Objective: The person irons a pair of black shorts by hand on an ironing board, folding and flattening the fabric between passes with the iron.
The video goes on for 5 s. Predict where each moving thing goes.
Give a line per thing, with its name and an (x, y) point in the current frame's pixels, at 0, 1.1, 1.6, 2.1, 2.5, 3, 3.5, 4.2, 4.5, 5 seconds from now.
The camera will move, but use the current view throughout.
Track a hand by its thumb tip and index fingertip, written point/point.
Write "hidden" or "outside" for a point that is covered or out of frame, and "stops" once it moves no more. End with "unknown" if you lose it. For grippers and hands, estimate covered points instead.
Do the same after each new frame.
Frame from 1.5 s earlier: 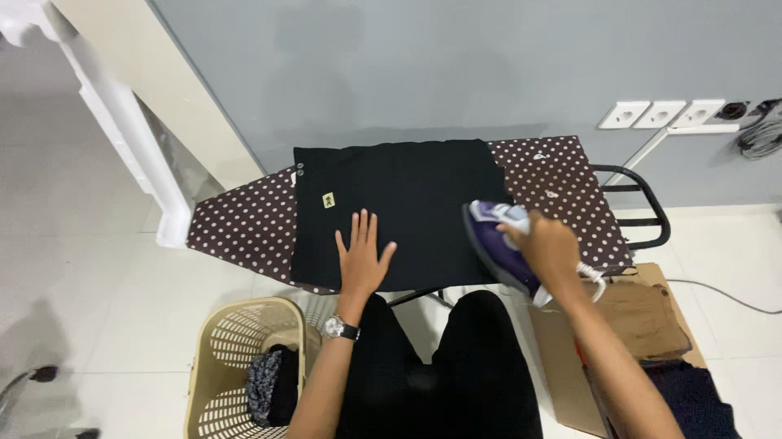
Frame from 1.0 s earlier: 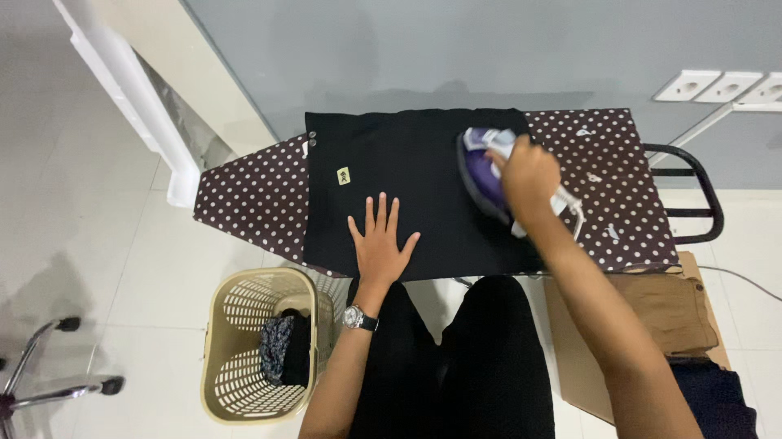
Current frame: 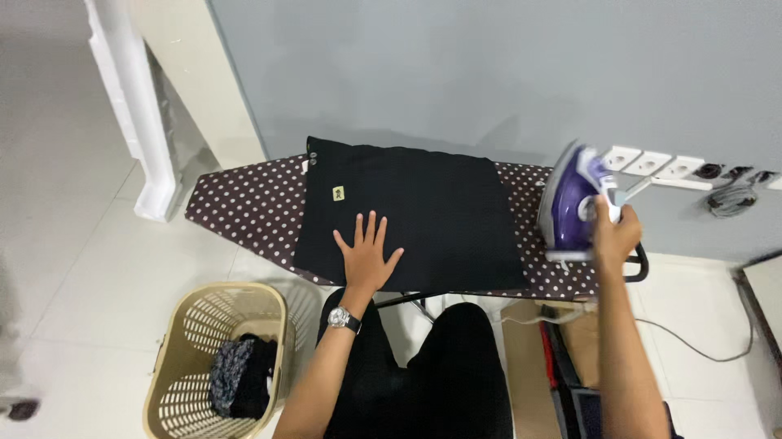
black shorts: (409, 217) (409, 217) (411, 220) (444, 310) (435, 235) (436, 235) (426, 237) (425, 237) (425, 240) (420, 243)
left hand: (403, 247)/(384, 215) (333, 279)/(346, 250) (318, 265)/(331, 257) (333, 209)/(338, 208) (358, 161)/(352, 164) (431, 209)/(425, 181) (368, 195)/(365, 177) (326, 190)/(319, 185) (335, 190)/(327, 191) (321, 176)/(318, 182)
right hand: (592, 196)/(598, 212) (487, 291)/(481, 263) (523, 291)/(501, 284) (621, 234)/(604, 216) (529, 153)/(525, 148) (432, 200)/(433, 174) (487, 179)/(498, 166) (526, 186)/(529, 176) (526, 186)/(531, 176) (519, 186)/(526, 180)

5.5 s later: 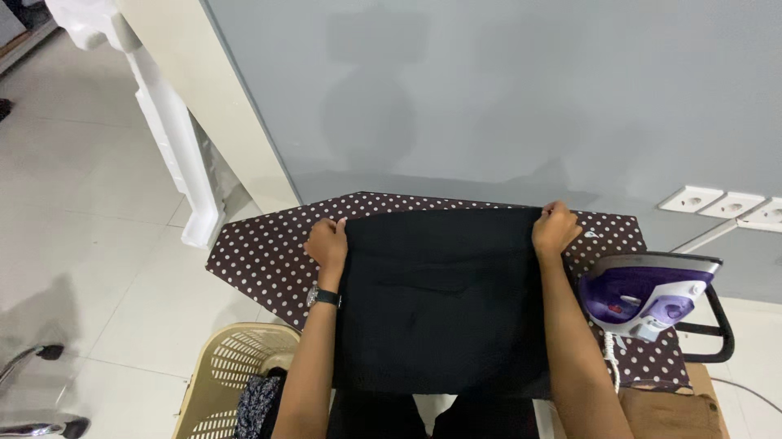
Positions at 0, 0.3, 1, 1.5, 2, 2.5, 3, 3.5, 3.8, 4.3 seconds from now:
purple and white steam iron: (645, 294) (645, 294) (645, 294) (646, 274) (458, 310) (525, 263) (537, 293) (543, 250) (564, 266) (549, 253)
left hand: (342, 221)/(337, 228) (421, 245)/(420, 233) (396, 257)/(394, 234) (397, 257)/(396, 236) (392, 254)/(395, 235) (396, 253)/(393, 234) (407, 273)/(390, 237) stops
right hand: (549, 212)/(549, 209) (546, 216)/(547, 214) (572, 290)/(594, 280) (634, 295)/(662, 294) (453, 294)/(478, 287) (522, 238)/(548, 243) (534, 269)/(564, 277) (544, 221)/(568, 227) (566, 237)/(592, 245) (551, 221)/(575, 229)

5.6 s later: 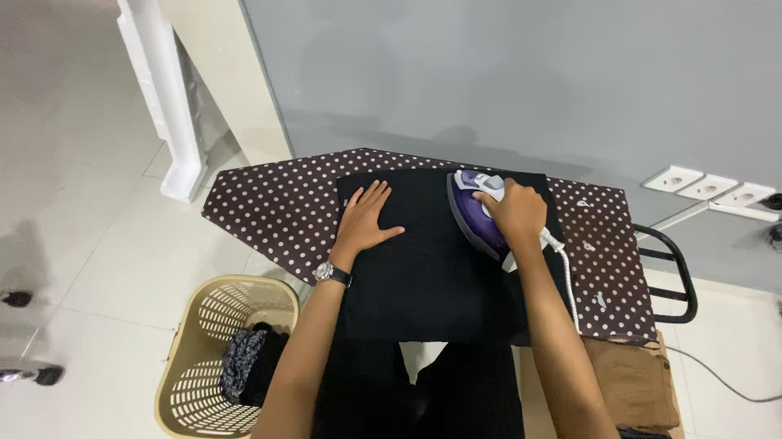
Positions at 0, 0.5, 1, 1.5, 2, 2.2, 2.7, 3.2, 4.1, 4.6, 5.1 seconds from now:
purple and white steam iron: (485, 216) (444, 217) (409, 213) (412, 225) (411, 239) (445, 240) (539, 257) (443, 248) (412, 262) (501, 279) (573, 290)
left hand: (406, 233)/(390, 193) (347, 212)/(351, 192) (339, 214)/(335, 193) (338, 214)/(334, 192) (341, 213)/(338, 191) stops
right hand: (472, 200)/(503, 194) (431, 203)/(459, 191) (394, 199)/(419, 186) (394, 211)/(420, 196) (401, 231)/(416, 207) (435, 230)/(454, 210) (537, 237)/(566, 230) (431, 242)/(449, 221) (398, 263)/(416, 237) (494, 273)/(518, 250) (571, 273)/(608, 278)

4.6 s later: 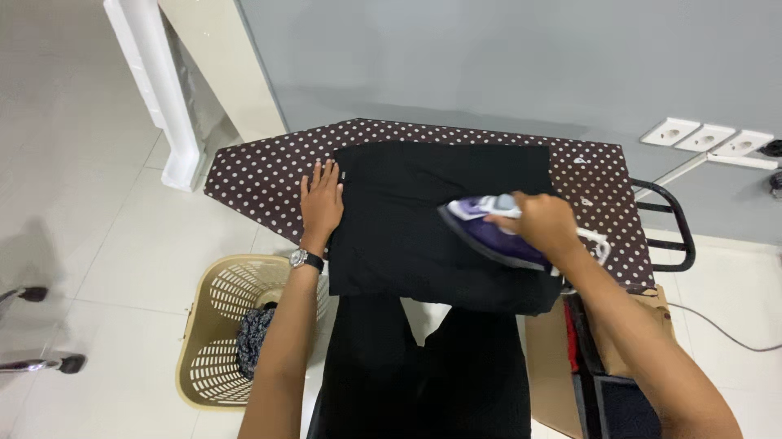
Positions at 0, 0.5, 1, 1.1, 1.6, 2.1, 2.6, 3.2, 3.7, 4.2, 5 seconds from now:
black shorts: (437, 227) (437, 227) (437, 227) (437, 227) (437, 227) (447, 222) (453, 213) (459, 197) (444, 195) stops
purple and white steam iron: (499, 230) (570, 239) (611, 200) (630, 170) (629, 190) stops
left hand: (340, 183)/(337, 164) (340, 182)/(337, 163) (337, 180)/(334, 161) (338, 180)/(334, 162) (336, 180)/(329, 162) (351, 168)/(332, 168) (353, 144)/(335, 138) (393, 120)/(369, 99) (405, 181)/(396, 156) (405, 173)/(403, 145) (419, 179)/(400, 145)
right hand: (491, 225)/(514, 202) (567, 222)/(603, 223) (623, 176)/(651, 194) (643, 166)/(664, 182) (602, 210)/(621, 217) (541, 182)/(565, 178) (549, 160)/(570, 157) (533, 133)/(555, 120) (515, 195)/(535, 174) (484, 229)/(498, 198) (501, 175)/(513, 159)

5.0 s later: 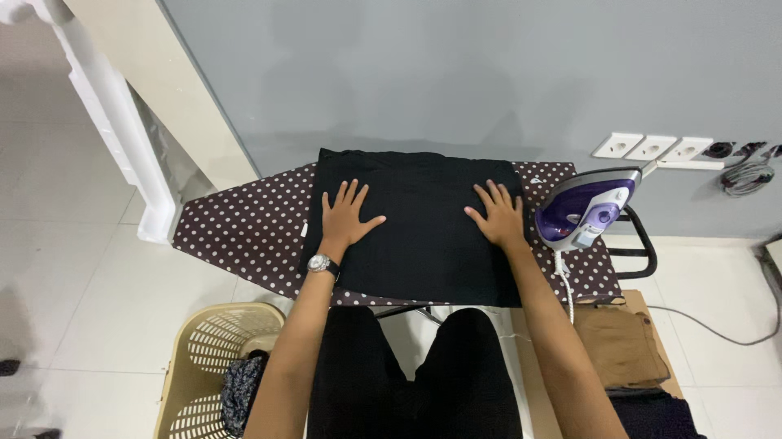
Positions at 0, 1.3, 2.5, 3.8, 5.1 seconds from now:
purple and white steam iron: (585, 207) (515, 210) (464, 192) (376, 186) (371, 221)
left hand: (387, 216)/(366, 185) (373, 236)/(355, 211) (371, 239)/(353, 213) (357, 243)/(325, 220) (318, 200)/(331, 189)
right hand: (466, 205)/(476, 188) (519, 205)/(552, 206) (441, 178)/(477, 175) (358, 178)/(390, 165) (358, 222)/(384, 198)

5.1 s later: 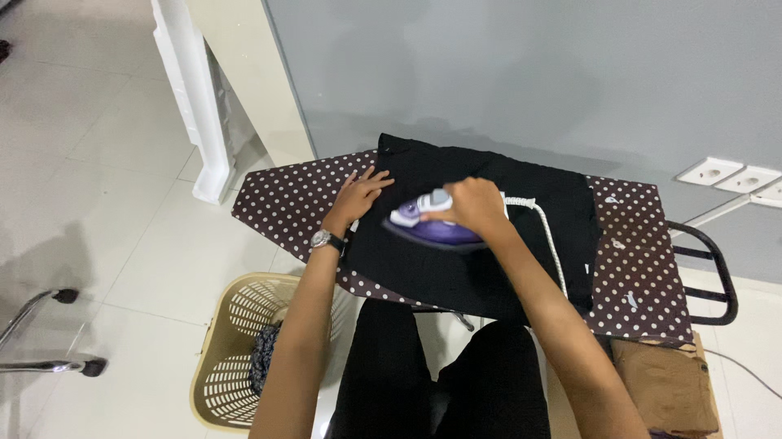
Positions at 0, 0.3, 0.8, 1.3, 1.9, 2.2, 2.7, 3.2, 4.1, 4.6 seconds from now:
purple and white steam iron: (436, 221) (432, 226) (423, 257) (435, 275) (450, 252) (437, 267) (530, 293) (576, 308) (543, 262) (561, 222)
left hand: (380, 189)/(394, 178) (381, 190)/(393, 180) (381, 191)/(392, 180) (379, 192)/(391, 181) (374, 233)/(380, 210) (379, 235)/(382, 212) (385, 236)/(382, 210) (385, 237)/(382, 212) (456, 264)/(428, 222) (456, 267)/(427, 223)
right hand: (422, 219)/(451, 198) (421, 217)/(448, 210) (420, 245)/(434, 241) (421, 275)/(449, 257) (440, 250)/(470, 230) (421, 266)/(454, 256) (523, 290)/(560, 288) (568, 298)/(609, 301) (531, 243)/(572, 248) (549, 200)/(593, 209)

